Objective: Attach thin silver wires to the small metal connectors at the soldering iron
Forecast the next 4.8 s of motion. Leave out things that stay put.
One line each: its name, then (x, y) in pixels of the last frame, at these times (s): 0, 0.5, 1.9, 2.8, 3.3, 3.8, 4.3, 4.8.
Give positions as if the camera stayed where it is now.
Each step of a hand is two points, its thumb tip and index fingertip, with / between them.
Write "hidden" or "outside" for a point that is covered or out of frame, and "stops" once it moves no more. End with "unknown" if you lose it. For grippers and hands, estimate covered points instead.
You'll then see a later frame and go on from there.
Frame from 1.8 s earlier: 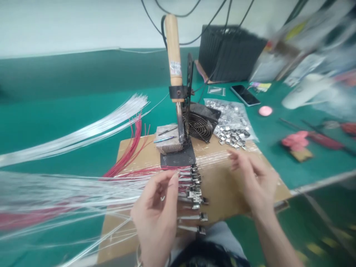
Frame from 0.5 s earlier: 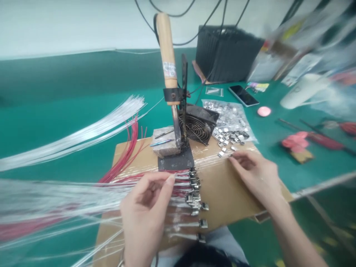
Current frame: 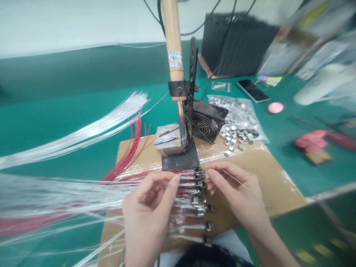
thin silver solder wire: (234, 178) (221, 183) (224, 185) (230, 176) (221, 173) (217, 170) stops
small metal connector: (205, 174) (191, 180) (191, 174) (187, 157) (188, 158) (187, 153) (186, 151) (187, 150)
white wires for one connector: (95, 183) (104, 184) (104, 180) (108, 173) (108, 172) (112, 170) (110, 169) (109, 168)
left hand: (178, 179)/(177, 181) (187, 184)/(185, 186) (188, 176)/(187, 178) (187, 157)/(183, 161) (186, 157)/(183, 162) (187, 155)/(183, 158) (186, 152)/(182, 156) (186, 151)/(182, 154)
right hand: (207, 170)/(205, 170) (193, 174)/(191, 176) (213, 171)/(206, 157) (212, 157)/(202, 158) (207, 162)/(209, 172) (197, 160)/(204, 169) stops

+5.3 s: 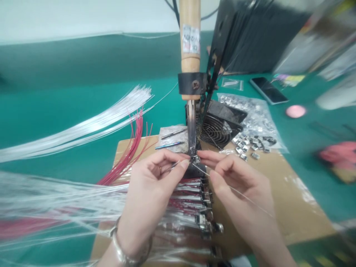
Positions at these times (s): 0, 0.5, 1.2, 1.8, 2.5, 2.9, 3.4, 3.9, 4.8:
left hand: (194, 160)/(189, 164) (193, 161)/(190, 164) (192, 161)/(189, 164) (194, 161)/(190, 164) (195, 162)/(190, 166) (195, 163)/(190, 165) (193, 164)/(191, 166) stops
right hand: (208, 173)/(216, 186) (208, 173)/(217, 187) (208, 172)/(215, 185) (209, 171)/(215, 186) (208, 173)/(213, 186) (208, 173)/(214, 187) (207, 174)/(212, 185) (207, 176)/(211, 186) (206, 175)/(209, 184)

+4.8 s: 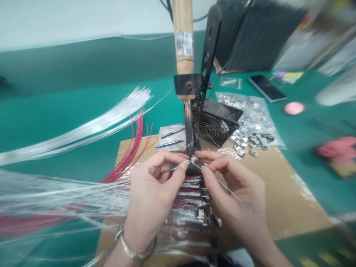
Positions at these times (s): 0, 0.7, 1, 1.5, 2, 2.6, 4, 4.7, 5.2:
thin silver solder wire: (227, 188) (227, 189) (227, 189) (226, 189) (226, 189) (227, 189) (231, 195) (235, 200) (235, 200)
small metal connector: (194, 159) (194, 159) (194, 159) (194, 160) (193, 159) (194, 159) (197, 180) (194, 183) (194, 181)
left hand: (190, 164)/(189, 165) (191, 163)/(189, 166) (190, 163)/(188, 167) (191, 164)/(189, 167) (189, 164)/(187, 167) (189, 164)/(188, 167) (181, 186)/(184, 191) (188, 184)/(185, 191) (189, 182)/(187, 190)
right hand: (204, 171)/(206, 179) (204, 171)/(204, 179) (204, 171)/(206, 179) (203, 171)/(205, 178) (202, 171)/(205, 178) (203, 171)/(205, 178) (200, 176)/(200, 188) stops

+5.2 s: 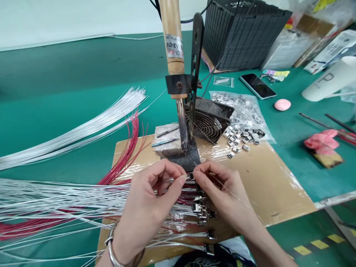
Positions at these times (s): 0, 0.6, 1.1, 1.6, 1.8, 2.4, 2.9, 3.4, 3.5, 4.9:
thin silver solder wire: (228, 191) (236, 192) (227, 184) (224, 182) (224, 182) (225, 182) (225, 182) (225, 183) (225, 183) (222, 185)
small metal connector: (190, 177) (187, 167) (187, 160) (188, 156) stops
white wires for one connector: (97, 187) (93, 186) (89, 185) (91, 180) (90, 178) (92, 176) (90, 176) stops
left hand: (185, 177)/(183, 184) (183, 167)/(177, 177) (184, 161)/(177, 169) (185, 156)/(177, 162) (186, 155)/(178, 162) (186, 154)/(178, 161) (185, 155)/(177, 162) (186, 154)/(177, 162) (186, 154)/(177, 162) (185, 156)/(180, 162)
right hand: (193, 172)/(194, 182) (214, 163)/(204, 154) (206, 167)/(210, 178) (201, 167)/(207, 176) (201, 166)/(208, 175) (202, 166)/(207, 175) (202, 167)/(209, 177) (202, 166)/(208, 177) (202, 166)/(207, 177) (200, 168)/(203, 175)

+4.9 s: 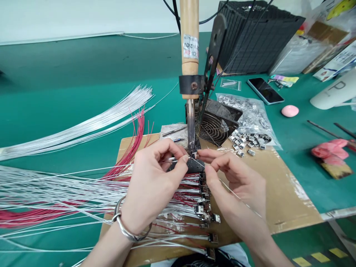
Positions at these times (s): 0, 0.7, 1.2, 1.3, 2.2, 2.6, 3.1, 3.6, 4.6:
thin silver solder wire: (228, 188) (227, 190) (227, 190) (227, 190) (226, 197) (225, 194) (226, 198) (226, 199) (232, 200)
small metal connector: (195, 155) (195, 156) (195, 156) (195, 156) (194, 186) (196, 185) (196, 187) (195, 188) (198, 184)
white wires for one connector: (97, 169) (95, 169) (95, 169) (94, 169) (84, 189) (76, 190) (72, 192) (72, 193) (97, 186)
single red wire: hidden hidden hidden hidden (131, 163) (107, 175) (104, 178) (103, 179) (104, 189)
left hand: (191, 157)/(186, 162) (191, 158)/(186, 164) (190, 158)/(186, 165) (191, 158)/(186, 165) (186, 184)/(183, 191) (149, 145)/(149, 147) (146, 140)/(147, 143) (145, 141)/(148, 144) (181, 185)/(178, 191)
right hand: (206, 170)/(209, 177) (205, 169)/(207, 177) (206, 170)/(207, 178) (206, 170)/(207, 178) (197, 179)/(198, 190) (198, 178)/(199, 190) (199, 179)/(200, 192) (198, 180)/(198, 191) (201, 177)/(200, 188)

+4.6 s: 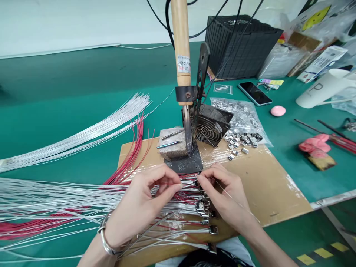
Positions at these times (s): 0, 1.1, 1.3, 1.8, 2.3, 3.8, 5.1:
thin silver solder wire: (229, 195) (230, 194) (229, 194) (231, 188) (225, 188) (221, 186) (229, 198)
small metal connector: (197, 182) (195, 179) (195, 178) (195, 172) (193, 164) (193, 157) (199, 173)
white wires for one connector: (103, 189) (109, 188) (110, 188) (110, 187) (111, 186) (108, 185) (101, 193)
single red wire: (111, 189) (120, 185) (120, 184) (120, 184) (121, 183) (118, 182) (113, 190)
left hand: (181, 184)/(179, 190) (189, 179)/(191, 183) (188, 179)/(190, 183) (186, 172)/(189, 179) (184, 164)/(188, 170) (182, 160)/(188, 166) (190, 172)/(194, 179)
right hand: (199, 176)/(199, 187) (199, 171)/(198, 183) (198, 171)/(198, 183) (216, 169)/(211, 171) (204, 171)/(206, 178) (202, 167)/(203, 173) (208, 176)/(210, 183)

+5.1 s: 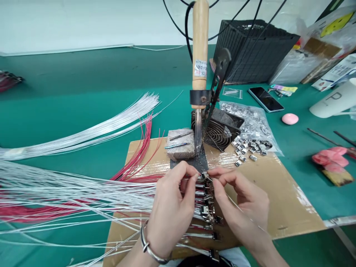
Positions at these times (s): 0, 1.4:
thin silver solder wire: (236, 206) (276, 206)
single red wire: (120, 185) (126, 178)
left hand: (196, 175)/(200, 182) (124, 116)/(119, 117)
right hand: (215, 181)/(217, 189) (250, 175)/(232, 178)

